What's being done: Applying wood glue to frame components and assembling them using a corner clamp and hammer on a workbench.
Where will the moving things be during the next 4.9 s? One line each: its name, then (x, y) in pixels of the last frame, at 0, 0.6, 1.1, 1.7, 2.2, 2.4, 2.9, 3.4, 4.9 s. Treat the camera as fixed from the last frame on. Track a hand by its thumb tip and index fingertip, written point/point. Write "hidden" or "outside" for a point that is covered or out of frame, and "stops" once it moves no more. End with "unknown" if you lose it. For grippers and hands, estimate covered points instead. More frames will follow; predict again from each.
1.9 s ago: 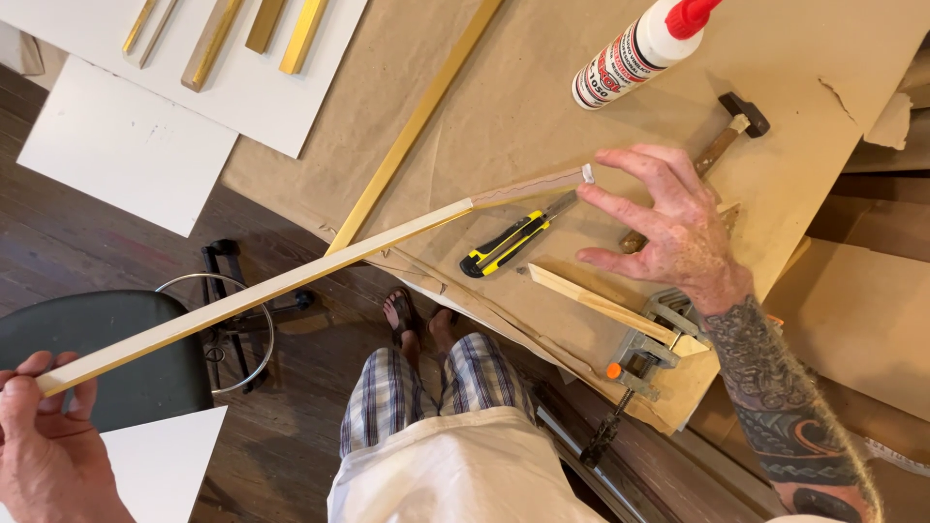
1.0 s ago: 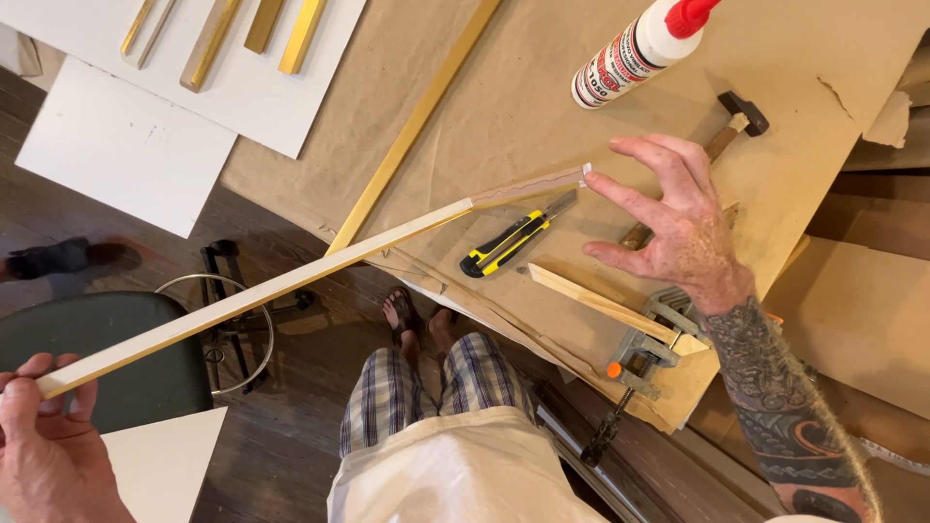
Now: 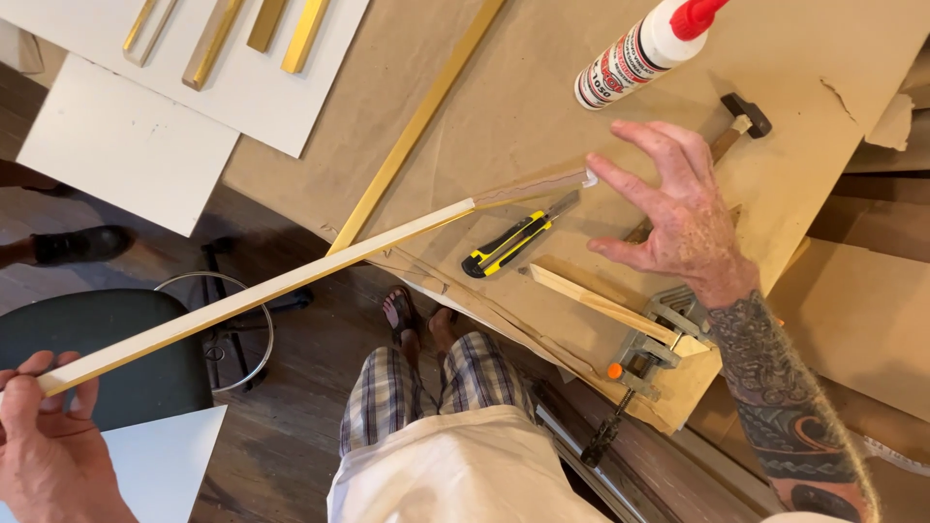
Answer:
L-shaped wooden frame section: (270, 289) (270, 287) (260, 291) (236, 288) (220, 286) (235, 274) (308, 235) outside outside
left hand: (27, 379)/(21, 376) (25, 378)/(19, 376) (28, 374)/(18, 376) outside (1, 346)/(8, 355) (2, 344)/(1, 351) outside outside outside
right hand: (590, 246)/(592, 156) (584, 267)/(583, 185) (632, 242)/(641, 181) (524, 384)/(504, 367) (537, 240)/(555, 174) (506, 253)/(520, 222) (671, 338)/(702, 270) (903, 292)/outside (816, 205)/(866, 205)

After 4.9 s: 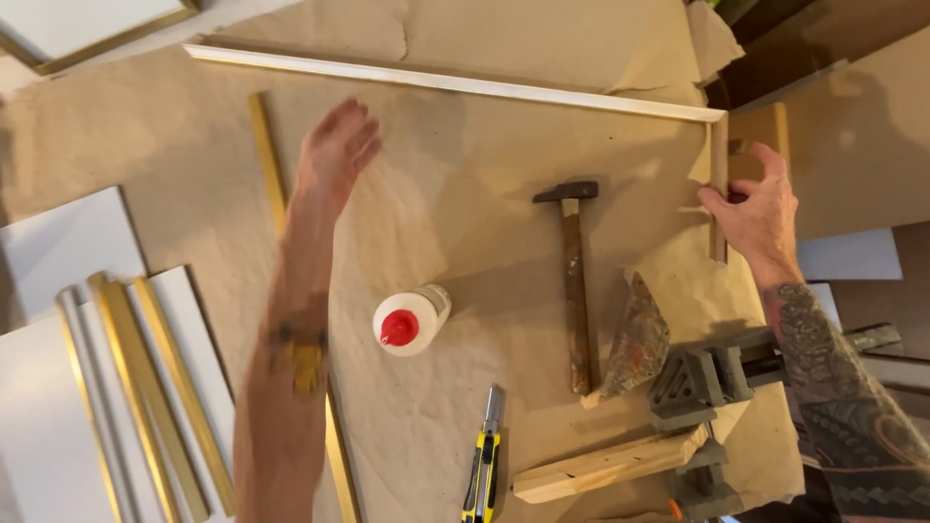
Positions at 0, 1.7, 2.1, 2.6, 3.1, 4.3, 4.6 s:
L-shaped wooden frame section: (487, 89) (496, 68) (512, 82) (519, 96) (519, 99) (518, 149) (499, 156)
wooden-handled hammer: (574, 283) outside outside stops
white glue bottle with red nozzle: (411, 320) (411, 320) (411, 320) (389, 432) (395, 420) stops
paint-stained triangular piece: (636, 341) (636, 341) (636, 341) (636, 341) (636, 341) (604, 372) (599, 388)
left hand: (349, 113)/(351, 109) outside (449, 349)/(339, 310) (428, 438)/(353, 404) (463, 519)/(453, 511) (587, 381)/(568, 339) (513, 174)/(492, 176)
right hand: (702, 194)/(751, 146) (691, 175)/(735, 130) (691, 185)/(737, 137) (689, 203)/(735, 156) (692, 195)/(735, 153) (709, 281)/(750, 227) (713, 296)/(755, 242)

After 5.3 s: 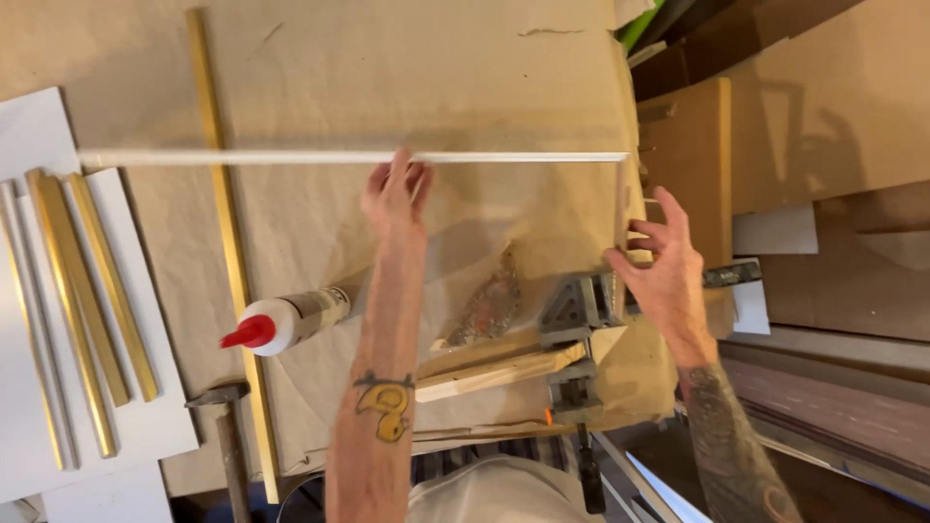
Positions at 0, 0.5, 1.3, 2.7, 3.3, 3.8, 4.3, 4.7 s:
L-shaped wooden frame section: (385, 155) (363, 214) (355, 238) (176, 476) stops
white glue bottle with red nozzle: (292, 317) (292, 317) (292, 317) (267, 352) (253, 390) (253, 390) (279, 325) (223, 487)
long gold molding strip: (232, 254) (232, 254) (232, 254) (312, 488) outside outside outside outside
left hand: (403, 149)/(392, 161) (391, 199)/(382, 214) (405, 271)/(413, 290) outside outside outside outside outside
right hand: (608, 254)/(661, 190) (590, 267)/(625, 201) (586, 266)/(613, 212) (271, 370)/(243, 282) outside/(341, 457) outside (330, 294)/(261, 309) (219, 443)/(212, 397)

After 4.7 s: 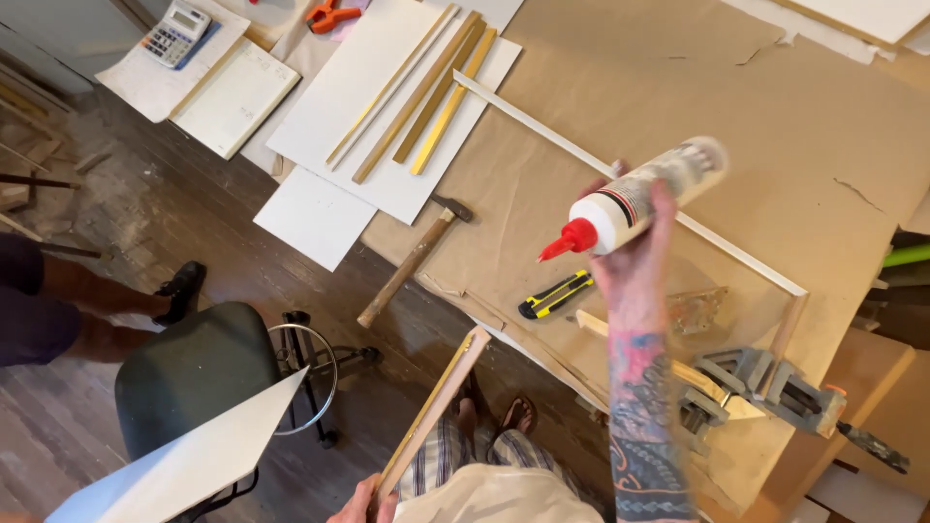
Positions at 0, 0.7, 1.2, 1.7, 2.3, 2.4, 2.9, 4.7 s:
white glue bottle with red nozzle: (644, 198) (727, 194) (646, 246) (602, 270) (582, 276) (577, 278) (574, 275) (682, 130)
long gold molding strip: (407, 447) (419, 485) (430, 505) (431, 516) (430, 519) (429, 519) (427, 521) (399, 456)
left hand: (390, 487)/(391, 479) (411, 510)/(401, 492) outside/(406, 514) outside/(404, 522) outside outside outside (379, 493)/(390, 483)
right hand: (656, 178)/(622, 166) (779, 169)/(766, 73) (737, 183)/(652, 136) (666, 200)/(601, 173) (636, 206)/(580, 175) (631, 204)/(574, 181) (623, 198)/(565, 156) (582, 164)/(577, 134)

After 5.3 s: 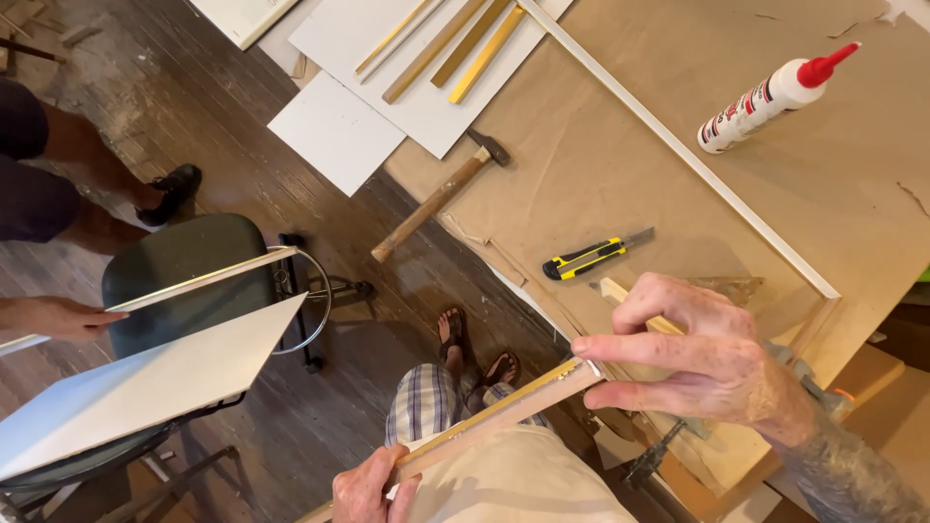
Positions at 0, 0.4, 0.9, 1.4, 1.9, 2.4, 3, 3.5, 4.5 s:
right hand: (587, 399)/(582, 344) (627, 473)/(611, 396) (669, 510)/(617, 385) (705, 521)/(599, 370) outside/(593, 373) outside/(597, 371) outside/(608, 374) outside/(608, 405) outside/(589, 381)

